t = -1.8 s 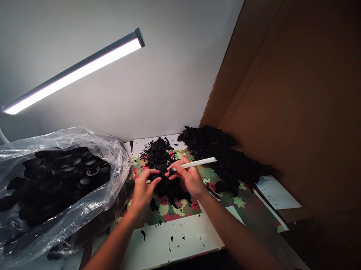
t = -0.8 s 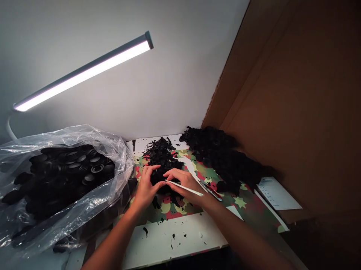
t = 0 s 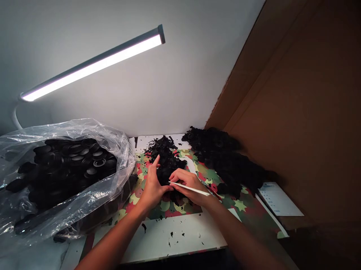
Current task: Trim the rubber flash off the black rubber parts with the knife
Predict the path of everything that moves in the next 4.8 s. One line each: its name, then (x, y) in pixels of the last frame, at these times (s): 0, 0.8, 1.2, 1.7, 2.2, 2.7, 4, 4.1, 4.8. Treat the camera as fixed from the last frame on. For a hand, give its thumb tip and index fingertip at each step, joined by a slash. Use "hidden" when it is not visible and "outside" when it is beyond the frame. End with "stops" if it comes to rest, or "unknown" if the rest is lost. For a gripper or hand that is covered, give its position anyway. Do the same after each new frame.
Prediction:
white-handled knife: (189, 188) (181, 198) (194, 178) (193, 175) (205, 190) (186, 214) (192, 185) (191, 185) (200, 176)
ragged black rubber sheet: (167, 177) (165, 177) (166, 181) (165, 178) (167, 178) (164, 180) (167, 186) (168, 186) (162, 187)
left hand: (171, 184)/(159, 155) (163, 184)/(161, 156) (163, 176)/(160, 162) (160, 171)/(160, 164) (157, 168)/(158, 159) (154, 169)/(153, 171) (168, 174)/(161, 171) (169, 175)/(161, 171) (157, 175)/(157, 173)
right hand: (170, 182)/(172, 186) (173, 178)/(169, 182) (175, 170)/(174, 174) (174, 180)/(177, 185) (189, 189)/(190, 194) (166, 206)/(164, 209) (175, 175)/(171, 174) (175, 175)/(171, 175) (190, 163)/(187, 167)

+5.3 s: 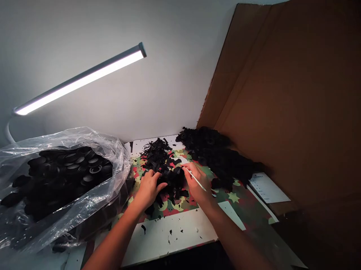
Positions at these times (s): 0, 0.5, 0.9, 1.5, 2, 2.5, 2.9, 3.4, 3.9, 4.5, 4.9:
white-handled knife: (196, 180) (193, 171) (187, 189) (180, 199) (187, 189) (184, 193) (192, 173) (197, 175) (199, 181) (183, 188) (177, 191)
ragged black rubber sheet: (166, 185) (165, 186) (161, 192) (162, 194) (161, 195) (163, 194) (162, 192) (165, 187) (163, 188) (161, 194) (161, 194)
left hand: (165, 183)/(163, 180) (162, 177)/(156, 179) (165, 180)/(154, 178) (166, 183)/(161, 175) (163, 180)/(157, 173) (163, 179)/(159, 176) (161, 187)/(156, 173) (168, 174)/(167, 176) (163, 176)/(157, 166) (164, 180)/(161, 175) (163, 180)/(160, 181)
right hand: (186, 168)/(182, 171) (185, 166)/(186, 172) (170, 181)/(169, 185) (172, 179)/(167, 183) (170, 181)/(168, 186) (170, 181)/(165, 182) (186, 164)/(183, 170) (181, 162)/(177, 163) (183, 170)/(184, 177) (168, 176)/(166, 180) (170, 173)/(166, 177)

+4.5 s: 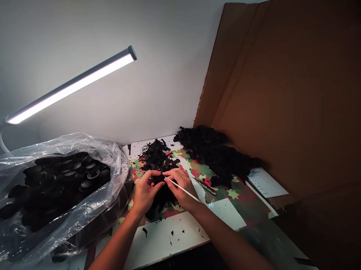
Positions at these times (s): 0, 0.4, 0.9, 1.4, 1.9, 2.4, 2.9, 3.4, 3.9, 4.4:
white-handled knife: (182, 189) (177, 192) (192, 175) (179, 184) (181, 192) (210, 162) (195, 183) (187, 186) (183, 179) (191, 175)
ragged black rubber sheet: (160, 196) (161, 197) (158, 191) (158, 197) (156, 198) (154, 208) stops
round black rubber part: hidden hidden hidden hidden hidden hidden (163, 171) (160, 176) (159, 175) (154, 171)
left hand: (164, 181)/(161, 177) (162, 181)/(159, 182) (152, 181)/(146, 176) (155, 179)/(154, 175) (146, 179)/(149, 181) (151, 182)/(154, 185) (165, 172)/(163, 167) (164, 181)/(161, 170) (160, 179)/(160, 167) (154, 170)/(153, 165)
right hand: (167, 178)/(165, 182) (169, 174)/(165, 178) (180, 168)/(179, 174) (161, 181)/(163, 186) (163, 182)/(168, 189) (186, 154)/(191, 165) (172, 172)/(170, 180) (168, 176)/(167, 180) (173, 169)/(169, 174) (173, 171)/(174, 176)

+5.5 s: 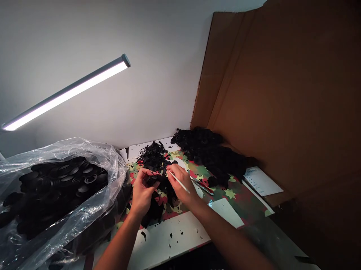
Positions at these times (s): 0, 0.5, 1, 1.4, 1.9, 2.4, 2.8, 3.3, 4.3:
white-handled knife: (180, 183) (191, 173) (188, 183) (180, 191) (193, 173) (191, 179) (197, 178) (196, 175) (156, 177)
round black rubber part: (152, 180) (154, 172) (153, 174) (154, 175) (157, 172) (159, 173) (158, 172) (166, 176) (156, 166)
left hand: (160, 182)/(150, 177) (155, 172)/(148, 162) (163, 178)/(152, 166) (164, 180)/(153, 168) (155, 170)/(144, 159) (159, 172)/(144, 160) (152, 170)/(144, 161) (157, 169)/(151, 162) (154, 166)/(156, 164)
right hand: (171, 171)/(168, 176) (170, 176)/(177, 181) (167, 176)/(167, 180) (168, 174)/(165, 177) (172, 173)/(179, 181) (169, 173)/(172, 180) (174, 171)/(174, 177) (172, 172)/(173, 175) (158, 169)/(157, 170)

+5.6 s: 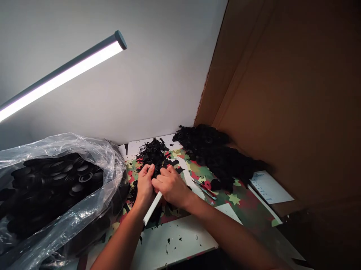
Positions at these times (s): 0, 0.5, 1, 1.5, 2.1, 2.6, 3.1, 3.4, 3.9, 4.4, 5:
white-handled knife: (153, 208) (162, 219) (168, 186) (173, 175) (175, 178) (175, 171) (165, 175) (161, 169) (174, 162) (177, 157) (185, 177)
round black rubber part: (155, 175) (146, 166) (151, 165) (154, 175) (159, 180) (155, 175) (154, 178) (154, 180) (152, 179) (142, 174) (151, 172)
left hand: (158, 164)/(152, 174) (141, 152)/(145, 164) (143, 160)/(151, 158) (163, 180)/(155, 172) (161, 179)/(162, 172) (158, 177)/(159, 169) (159, 179)/(161, 175) (161, 178)/(161, 176) (158, 178)/(156, 176) (148, 172)/(144, 170) (153, 175)/(148, 170)
right hand: (156, 180)/(159, 187) (156, 185)/(163, 196) (161, 174)/(166, 185) (169, 170)/(163, 172) (163, 174)/(163, 181) (161, 172)/(162, 172) (158, 172)/(156, 176) (163, 170)/(161, 175) (165, 166)/(164, 169) (167, 161)/(166, 170) (167, 168)/(162, 167)

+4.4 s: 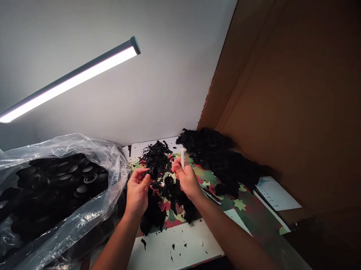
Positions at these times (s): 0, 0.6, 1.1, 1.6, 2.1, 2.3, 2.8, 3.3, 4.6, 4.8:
white-handled knife: (183, 159) (192, 179) (187, 184) (185, 169) (181, 167) (184, 169) (186, 169) (177, 179) (185, 175) (176, 185)
round black rubber part: (148, 175) (156, 173) (156, 174) (158, 176) (154, 175) (160, 176) (164, 178) (161, 180) (162, 176) (162, 175)
left hand: (154, 174)/(149, 172) (159, 177)/(153, 172) (160, 178)/(155, 172) (157, 180)/(153, 175) (149, 176)/(152, 172) (159, 179)/(156, 172) (164, 182)/(160, 175) (160, 177)/(159, 176) (159, 176)/(161, 169) (161, 177)/(163, 170)
right hand: (172, 163)/(171, 172) (173, 169)/(168, 169) (166, 175)/(168, 181) (180, 163)/(178, 166) (179, 167)/(174, 167) (174, 167)/(172, 172) (168, 173)/(173, 184) (163, 178)/(166, 185) (168, 175)/(167, 176) (167, 178)/(167, 181)

